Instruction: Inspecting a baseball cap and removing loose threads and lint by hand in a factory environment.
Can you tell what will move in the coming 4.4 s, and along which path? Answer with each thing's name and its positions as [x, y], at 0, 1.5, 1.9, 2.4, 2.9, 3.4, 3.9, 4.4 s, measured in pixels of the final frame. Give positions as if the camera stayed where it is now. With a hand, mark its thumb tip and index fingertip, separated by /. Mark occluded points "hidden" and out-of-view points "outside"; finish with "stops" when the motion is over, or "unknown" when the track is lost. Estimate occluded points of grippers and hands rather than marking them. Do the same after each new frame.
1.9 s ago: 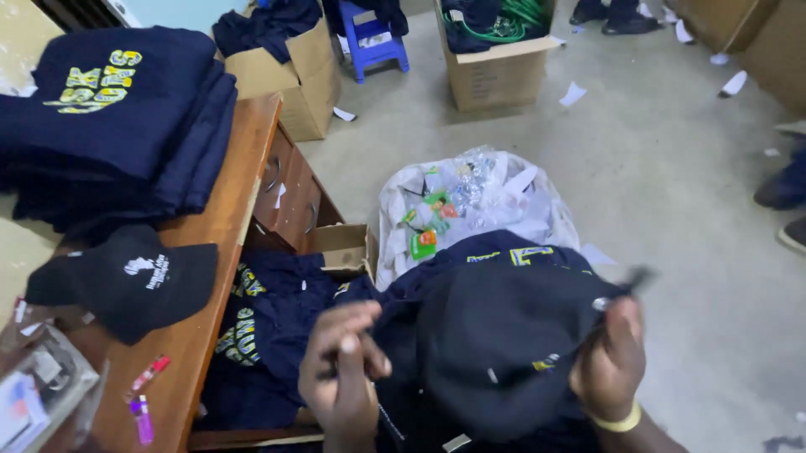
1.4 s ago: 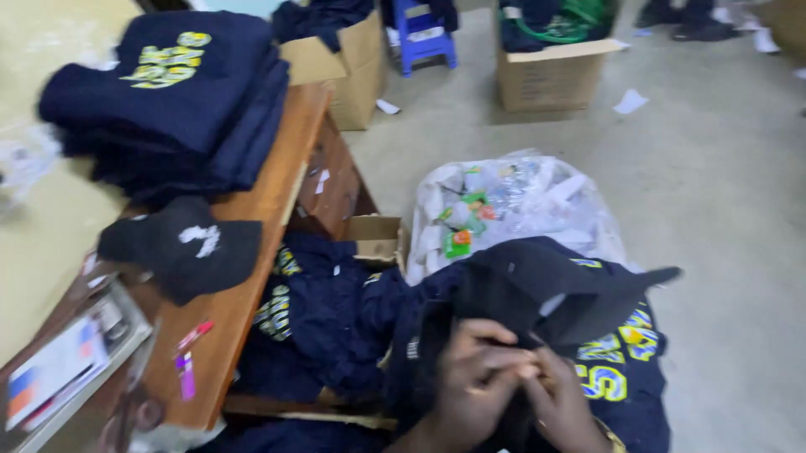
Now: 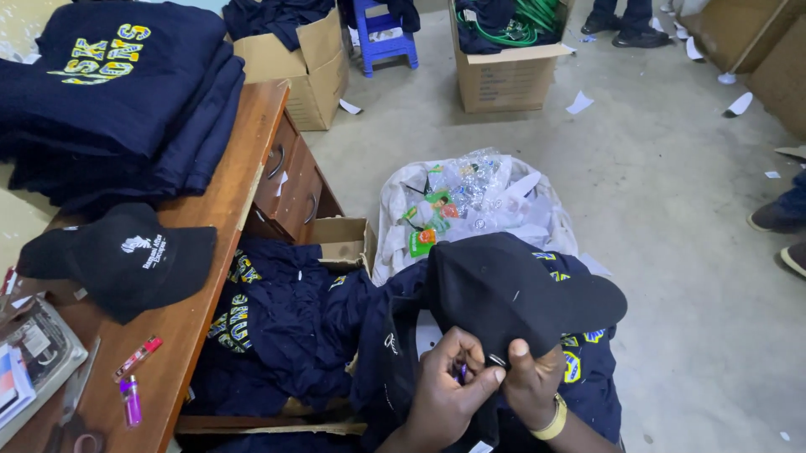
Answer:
black baseball cap with white embroidery: [510, 296] [508, 294] [500, 291] [532, 308] [429, 240] [451, 269] [122, 255] [128, 268]
purple thread snips: [462, 371] [453, 355] [446, 344] [372, 296] [360, 314] [354, 323] [235, 303] [346, 345]
left hand: [501, 368]/[479, 368] [489, 354]/[474, 349] [499, 346]/[462, 344] [377, 272]/[384, 247] [340, 286]/[348, 273] [356, 286]/[367, 277] [202, 304]/[213, 308] [356, 304]/[365, 311]
right hand: [522, 341]/[521, 315] [494, 357]/[489, 328] [493, 379]/[493, 328] [567, 281]/[554, 246] [577, 201]/[573, 183] [529, 316]/[518, 329] [466, 308]/[449, 283] [508, 358]/[471, 354]

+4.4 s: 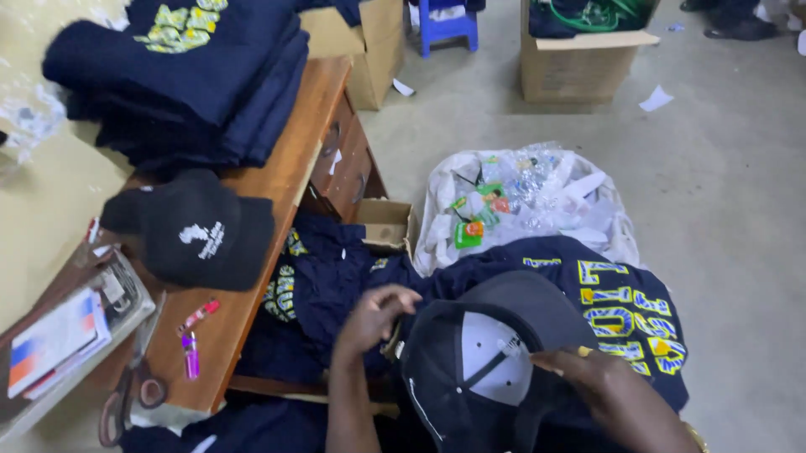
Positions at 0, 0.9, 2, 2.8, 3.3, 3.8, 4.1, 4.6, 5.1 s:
black baseball cap with white embroidery: [491, 359] [574, 290] [658, 382] [667, 401] [727, 434] [750, 451] [730, 443] [721, 437] [742, 448]
purple thread snips: [393, 337] [445, 356] [495, 393] [497, 419] [547, 421] [560, 424] stops
left hand: [407, 297]/[414, 304] [455, 322]/[456, 285] [531, 391]/[514, 331] [525, 427]/[504, 349] [575, 434]/[582, 411] [570, 442]/[585, 418] [572, 444]/[590, 422] [571, 434]/[583, 419] [577, 437]/[588, 425]
right hand: [569, 378]/[528, 368] [578, 376]/[572, 354] [565, 375]/[580, 333] [616, 372]/[646, 416] [619, 387]/[653, 437] [615, 393]/[661, 448] [615, 395]/outside [614, 395]/[666, 450] [618, 395]/[632, 440]

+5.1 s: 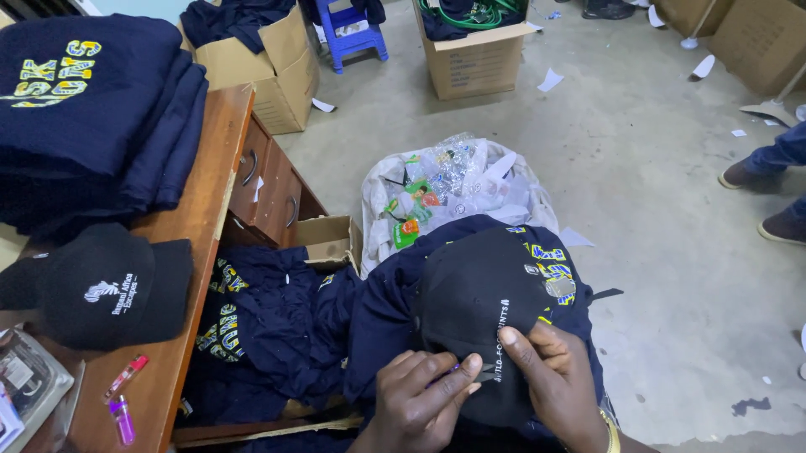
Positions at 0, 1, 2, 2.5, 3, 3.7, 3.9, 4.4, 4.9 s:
left hand: [477, 376]/[477, 361] [477, 375]/[477, 360] [475, 371]/[473, 359] [469, 373]/[466, 351] [474, 379]/[476, 356] [476, 374]/[476, 360] [454, 383]/[479, 362] [473, 376]/[475, 363] [467, 377]/[475, 362]
right hand: [506, 331]/[524, 366] [520, 329]/[545, 371] [511, 335]/[542, 374] [518, 317]/[546, 353] [513, 317]/[551, 354] [500, 328]/[535, 364] [499, 329]/[542, 360] [500, 323]/[543, 354] [502, 319]/[538, 355]

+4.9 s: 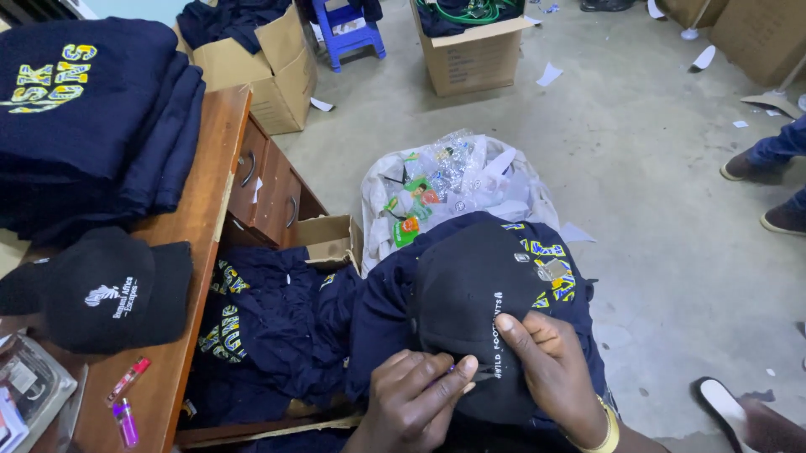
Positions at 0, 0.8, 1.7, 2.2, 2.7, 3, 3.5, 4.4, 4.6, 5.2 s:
right hand: [501, 318]/[537, 354] [504, 319]/[544, 354] [504, 317]/[550, 353] [514, 325]/[510, 360] [520, 327]/[538, 369] [519, 325]/[540, 366] [513, 324]/[536, 366] [515, 330]/[539, 373] stops

